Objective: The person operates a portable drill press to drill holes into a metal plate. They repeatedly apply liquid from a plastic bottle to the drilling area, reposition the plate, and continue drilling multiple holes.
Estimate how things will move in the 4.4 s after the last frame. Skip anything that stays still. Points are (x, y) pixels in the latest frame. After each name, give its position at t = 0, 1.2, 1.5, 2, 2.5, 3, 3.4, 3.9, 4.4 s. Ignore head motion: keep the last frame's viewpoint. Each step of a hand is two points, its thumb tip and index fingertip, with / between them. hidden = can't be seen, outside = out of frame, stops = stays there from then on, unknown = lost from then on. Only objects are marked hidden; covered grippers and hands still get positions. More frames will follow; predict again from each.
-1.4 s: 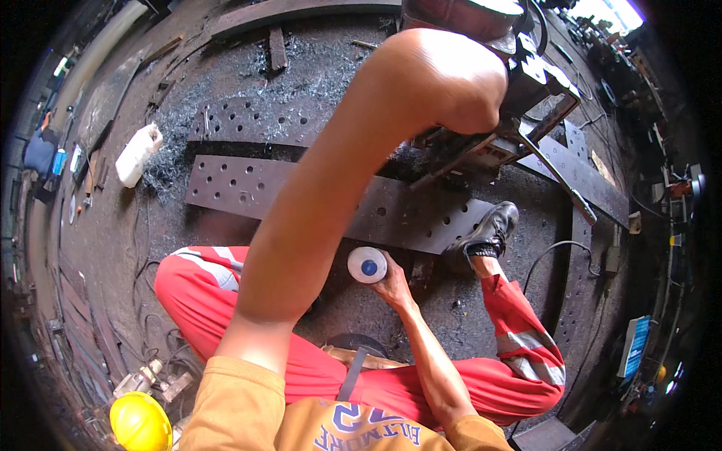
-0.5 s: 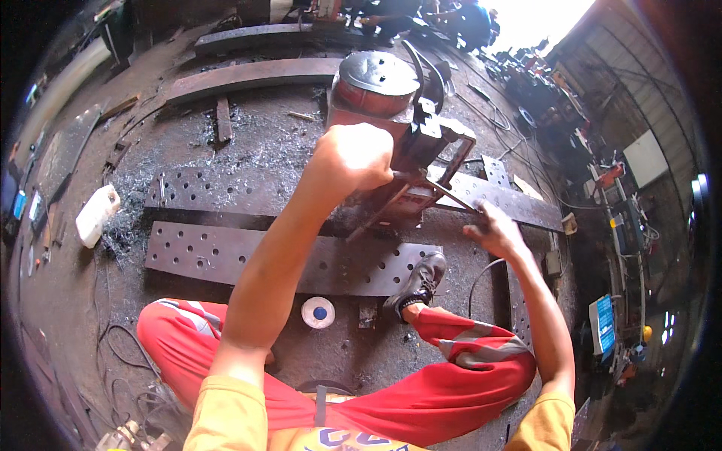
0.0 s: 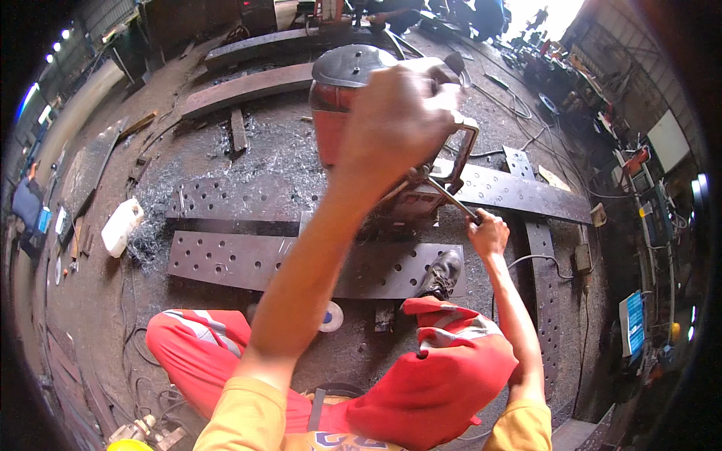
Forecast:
left hand: (447, 101)/(444, 101) (347, 187)/(345, 179) (347, 186)/(344, 180) (355, 184)/(356, 183) (357, 185)/(359, 184) (362, 182)/(361, 180) (357, 183)/(359, 181) stops
right hand: (468, 217)/(475, 217) (486, 217)/(492, 215) (486, 219)/(494, 216) (491, 219)/(498, 216) (496, 223)/(502, 216) (498, 216)/(503, 210) stops

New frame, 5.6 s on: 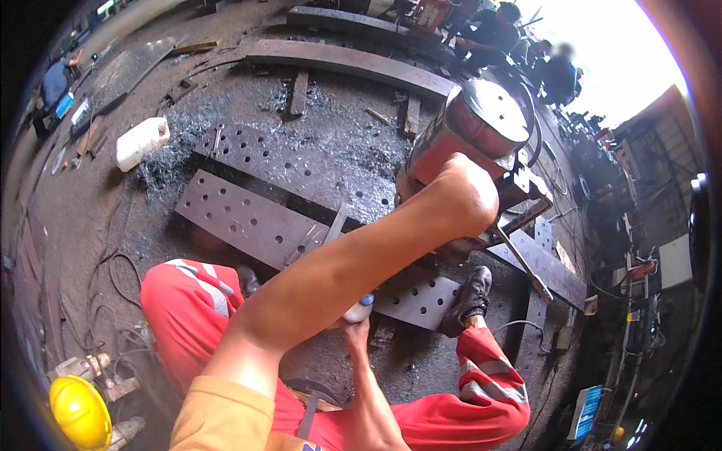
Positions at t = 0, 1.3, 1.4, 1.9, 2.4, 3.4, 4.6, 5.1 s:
plastic bottle with blue cap: (357, 309) (346, 327) (346, 323) (345, 323) (351, 307) (342, 319) stops
three-spoke drill press feed handle: (494, 227) (494, 232) (495, 228) (494, 228) (492, 227) (513, 247) (486, 225) (493, 223)
left hand: (457, 218)/(459, 214) (453, 216)/(453, 212) (451, 213)/(451, 209) (453, 213)/(454, 209) (453, 210)/(454, 207) (420, 127)/(430, 123) (387, 165)/(410, 173) (359, 177)/(375, 176)
right hand: (334, 314)/(353, 302) (357, 305)/(352, 306) (357, 303)/(353, 304) (357, 302)/(352, 304) (341, 308)/(356, 298) (465, 211)/(489, 189) (442, 283)/(442, 282) (558, 249)/(562, 243)

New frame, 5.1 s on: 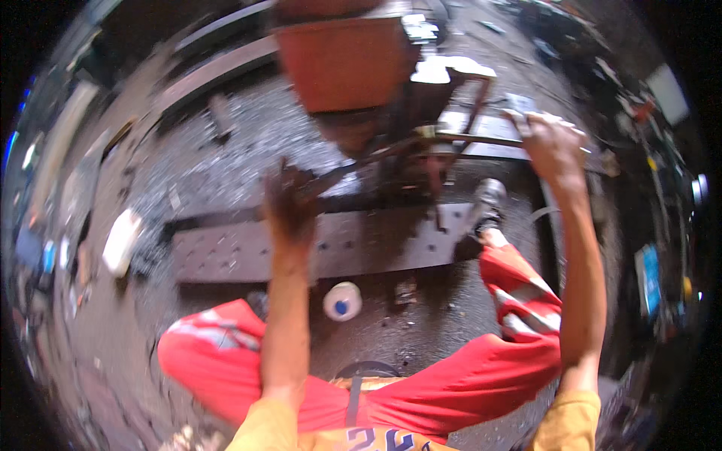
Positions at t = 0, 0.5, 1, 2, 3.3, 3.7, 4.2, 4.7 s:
three-spoke drill press feed handle: (426, 135) (399, 135) (390, 129) (426, 136) (433, 137) (428, 135) (433, 135) (433, 132)
flat metal strip: hidden (299, 219) (299, 202) (331, 198) (326, 174) (317, 182) (346, 200) (307, 187)
left hand: (269, 174)/(285, 162) (299, 246)/(287, 237) (306, 233)/(297, 226) (317, 215)/(315, 215) (326, 197)/(323, 200) (315, 205)/(312, 208) (330, 218)/(326, 220) (316, 211)/(314, 214)
right hand: (526, 122)/(529, 113) (486, 172)/(485, 167) (479, 184)/(476, 169) (485, 176)/(486, 172) stops

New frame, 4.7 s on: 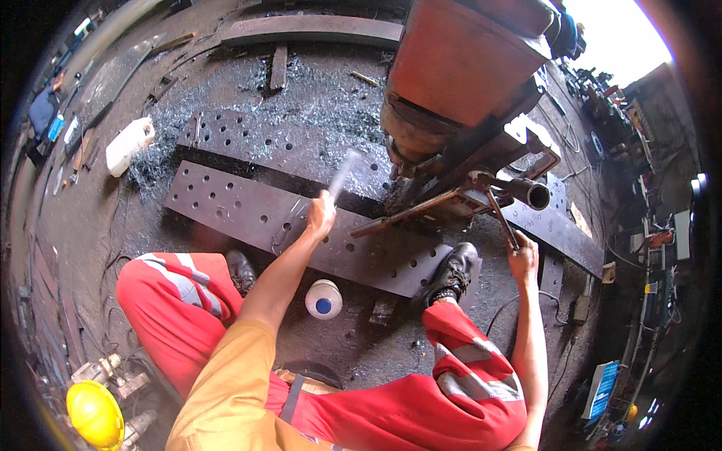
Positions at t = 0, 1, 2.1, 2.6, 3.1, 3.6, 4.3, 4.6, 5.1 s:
three-spoke drill press feed handle: (478, 182) (478, 186) (465, 197) (465, 197) hidden hidden (475, 181) (474, 192) (463, 195)
flat metal strip: (342, 175) (293, 227) (293, 227) (293, 227) hidden hidden hidden hidden hidden
left hand: (336, 201)/(332, 203) (353, 200)/(353, 193) (294, 144)/(293, 135) (348, 118)/(344, 111) (434, 120)/(430, 111) (481, 142)/(472, 125) (454, 185)/(458, 176) (435, 200)/(424, 197) (422, 179)/(418, 178)
right hand: (510, 243)/(514, 243) (525, 241)/(531, 237) (348, 190)/(336, 172) (398, 220)/(396, 217) (395, 235)/(393, 221) (391, 231)/(385, 217) (411, 256)/(405, 241) (430, 277)/(426, 265) (409, 266)/(401, 251)

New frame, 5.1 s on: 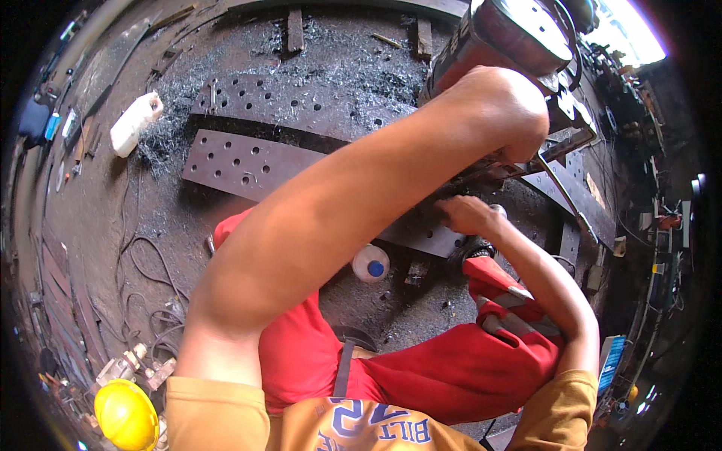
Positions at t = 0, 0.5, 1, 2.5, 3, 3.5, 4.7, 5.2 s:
left hand: (495, 143)/(485, 141) (486, 149)/(496, 143) (489, 151)/(500, 142) (490, 153)/(500, 145) (490, 156)/(496, 147) (490, 153)/(491, 144) (522, 151)/(515, 137) (523, 152)/(517, 133)
right hand: (448, 225)/(438, 211) (442, 231)/(434, 219) (436, 232)/(428, 220) (436, 232)/(435, 223) (437, 232)/(434, 222) (435, 232)/(432, 220) (444, 224)/(431, 210) (447, 222)/(437, 209)

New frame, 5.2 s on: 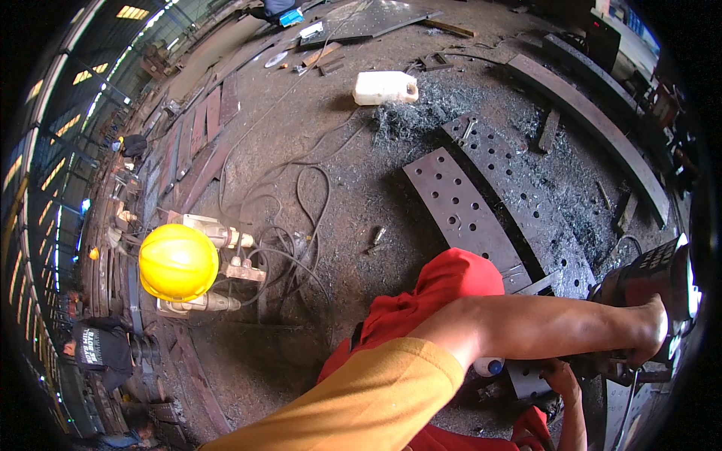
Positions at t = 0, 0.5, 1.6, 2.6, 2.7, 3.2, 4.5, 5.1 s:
left hand: (629, 360)/(635, 344) (627, 360)/(631, 346) (624, 339)/(624, 338) (622, 342)/(622, 338) (622, 343)/(621, 339) (625, 340)/(625, 335) stops

